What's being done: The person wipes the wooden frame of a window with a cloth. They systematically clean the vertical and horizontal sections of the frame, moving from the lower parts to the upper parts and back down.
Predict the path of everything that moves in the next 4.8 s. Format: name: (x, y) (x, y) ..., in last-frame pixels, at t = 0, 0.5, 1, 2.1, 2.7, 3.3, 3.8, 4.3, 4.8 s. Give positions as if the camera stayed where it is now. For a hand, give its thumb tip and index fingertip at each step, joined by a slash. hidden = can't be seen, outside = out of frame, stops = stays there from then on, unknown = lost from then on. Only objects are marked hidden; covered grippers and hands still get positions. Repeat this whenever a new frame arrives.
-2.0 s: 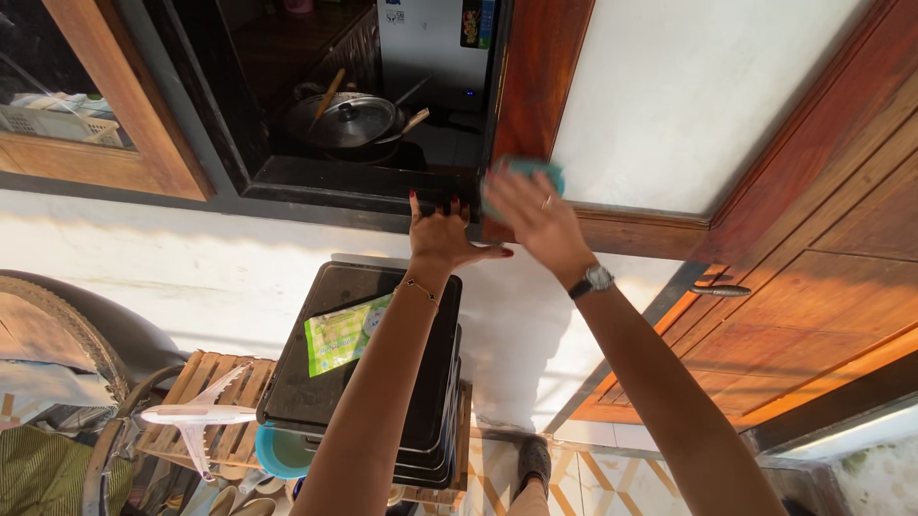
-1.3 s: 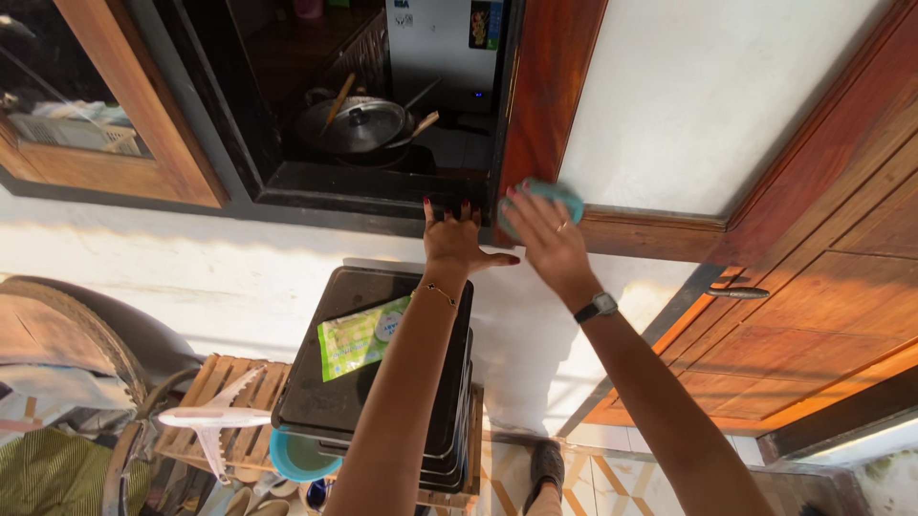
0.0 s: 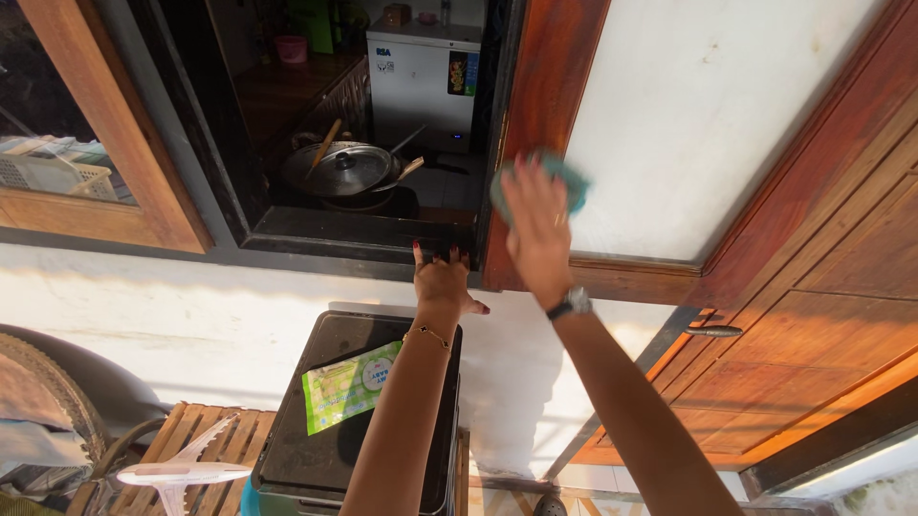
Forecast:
teal cleaning cloth: (541, 185) (568, 125) (521, 276) (543, 211) (550, 204) (611, 47) (556, 189) (572, 91) outside
left hand: (491, 320)/(466, 250) (475, 318)/(466, 253) (456, 304)/(465, 253) (480, 233)/(473, 200) (502, 225)/(491, 183) (547, 101)/(562, 40) (431, 159)/(466, 129) (449, 87)/(486, 59) (477, 25)/outside
right hand: (523, 220)/(509, 181) (558, 153)/(536, 111) (504, 288)/(482, 273) (537, 232)/(507, 203) (515, 226)/(509, 195) (542, 82)/(547, 36) (542, 222)/(515, 176) (542, 142)/(527, 74) outside

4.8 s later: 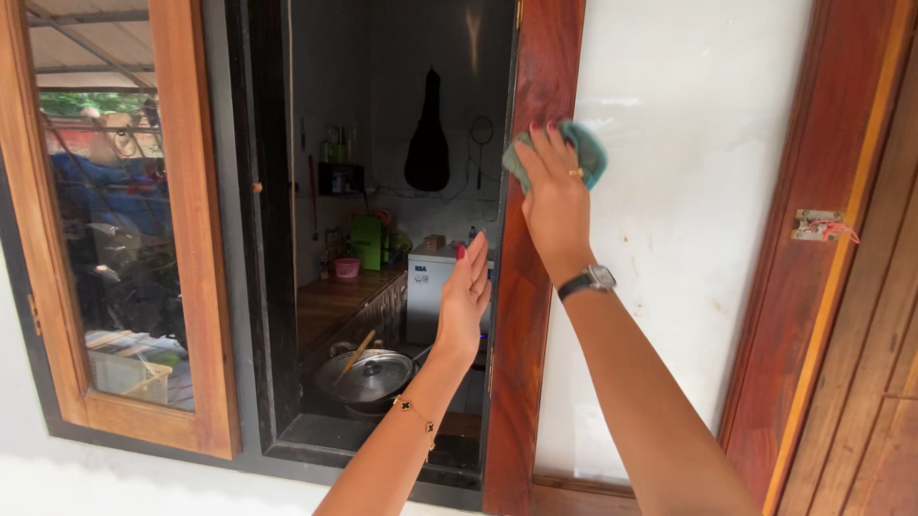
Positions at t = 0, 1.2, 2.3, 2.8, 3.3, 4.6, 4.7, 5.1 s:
teal cleaning cloth: (559, 156) (805, 315) (726, 421) (705, 424) outside (685, 462) (667, 471) (666, 482)
wood-framed glass window sash: (667, 229) (667, 229) (667, 229) (667, 229) (667, 229) (644, 364) (637, 359) (626, 353)
left hand: (461, 258)/(481, 238) (756, 321)/(767, 254) (669, 425)/(667, 389) (629, 452)/(629, 436) outside/(625, 507) (626, 458)/(595, 474) (628, 451)/(610, 471) (628, 460)/(615, 472)
right hand: (537, 193)/(520, 152) (756, 330)/(765, 306) (714, 443)/(692, 409) (684, 445)/(671, 412) outside/(665, 515) (674, 458)/(688, 452) (662, 462)/(669, 453) (661, 474)/(668, 470)

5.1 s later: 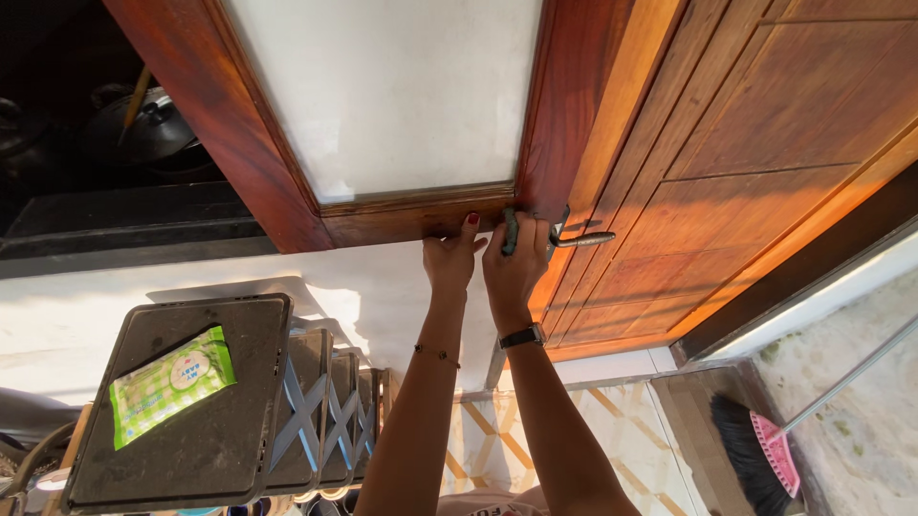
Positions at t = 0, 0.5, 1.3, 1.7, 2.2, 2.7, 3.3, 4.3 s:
teal cleaning cloth: (511, 231) (537, 222) (552, 193) (543, 192) (551, 176) (556, 93) outside hidden
wood-framed glass window sash: (399, 97) (382, 99) (385, 93) (383, 115) (400, 103) outside stops
left hand: (476, 214)/(468, 224) (478, 212)/(467, 223) (479, 215)/(460, 226) (479, 211)/(459, 233) (484, 214)/(464, 239) (453, 205)/(458, 223) outside outside
right hand: (506, 224)/(513, 218) (536, 210)/(541, 206) (545, 195)/(554, 181) (540, 188)/(546, 172) (567, 198)/(546, 161) (556, 126)/(546, 57) (202, 40)/outside unknown

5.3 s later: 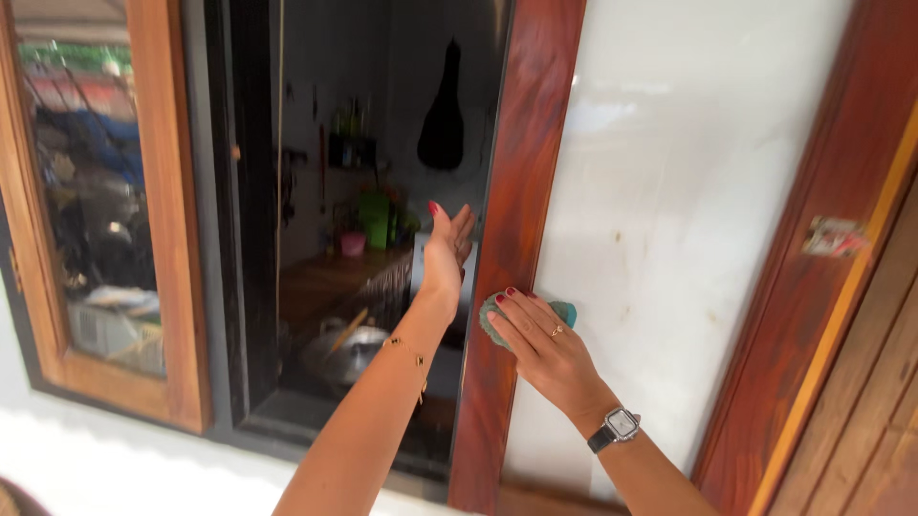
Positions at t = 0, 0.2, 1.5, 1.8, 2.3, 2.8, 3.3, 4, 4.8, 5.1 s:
teal cleaning cloth: (522, 317) (522, 248) (572, 319) (885, 235) outside outside (891, 282) (913, 373) (69, 423) (49, 377)
wood-framed glass window sash: (674, 229) (674, 229) (674, 229) (674, 229) (674, 229) (674, 229) (676, 245) (561, 317) (205, 322) (267, 265)
left hand: (432, 208)/(465, 209) (430, 179)/(466, 175) (487, 197)/(453, 161) (750, 274)/(752, 150) outside/(913, 114) (889, 290)/(864, 191) (892, 317)/(861, 202) (870, 442)/(798, 228) (52, 373)/(55, 292) (122, 331)/(116, 280)
right hand: (524, 331)/(494, 309) (526, 268)/(493, 237) (579, 349)/(542, 307) (892, 275)/(878, 214) outside outside (889, 274)/(880, 256) (908, 350)/(901, 313) (40, 396)/(74, 363) (33, 368)/(48, 321)

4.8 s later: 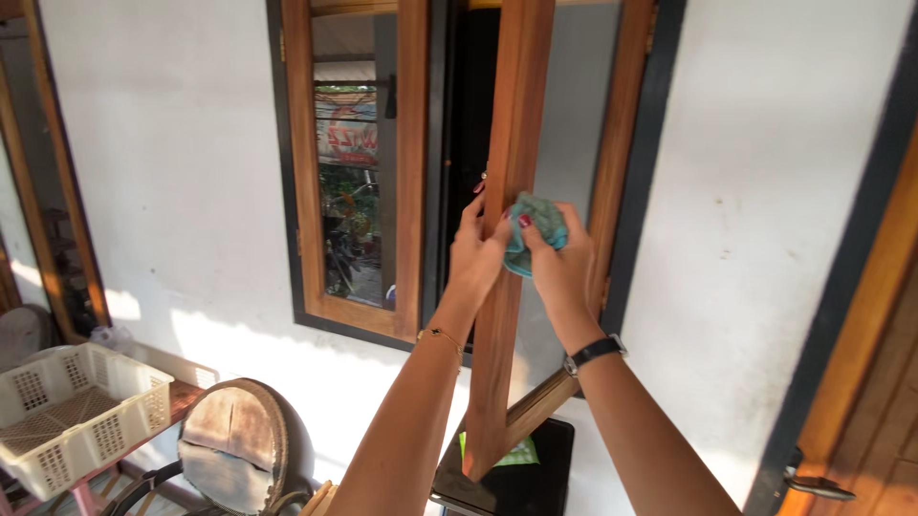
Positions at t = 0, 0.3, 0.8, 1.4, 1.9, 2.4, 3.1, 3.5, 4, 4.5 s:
teal cleaning cloth: (532, 234) (484, 232) (451, 211) (454, 248) (466, 225) (470, 199) (473, 155) (471, 277) (484, 217) (477, 321)
wood-framed glass window sash: (567, 201) (557, 191) (551, 185) (542, 195) (538, 254) stops
left hand: (513, 219)/(490, 193) (462, 232)/(454, 207) (448, 206)/(443, 189) (458, 226)/(429, 163) (465, 235)/(419, 187) (465, 242)/(428, 193) (453, 261)/(443, 195) (450, 257)/(458, 214) (448, 288)/(459, 220) (445, 279)/(455, 232)
right hand: (526, 221)/(532, 210) (478, 228)/(484, 207) (454, 218)/(452, 198) (458, 254)/(457, 232) (474, 237)/(464, 212) (470, 217)/(454, 189) (473, 171)/(458, 146) (462, 292)/(452, 275) (487, 236)/(469, 215) (469, 336)/(457, 321)

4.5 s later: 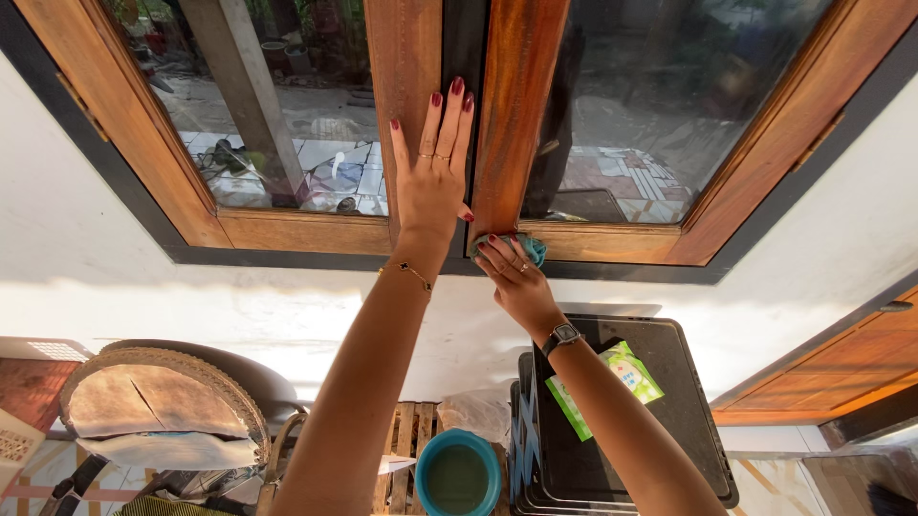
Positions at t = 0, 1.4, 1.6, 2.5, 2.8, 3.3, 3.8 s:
teal cleaning cloth: (511, 251) (519, 282) (514, 251) (546, 237) (560, 247) (669, 250) (620, 259)
left hand: (451, 201)/(464, 105) (409, 184)/(468, 111) (456, 206)/(466, 116) (457, 200)/(464, 117) (444, 199)/(465, 119) (464, 207)/(460, 132) (524, 237)/(469, 147)
right hand: (500, 276)/(479, 261) (534, 276)/(544, 263) (517, 258)/(548, 251) (547, 245)/(583, 237) (569, 254)/(597, 238) (672, 256)/(707, 250) (629, 266)/(649, 247)

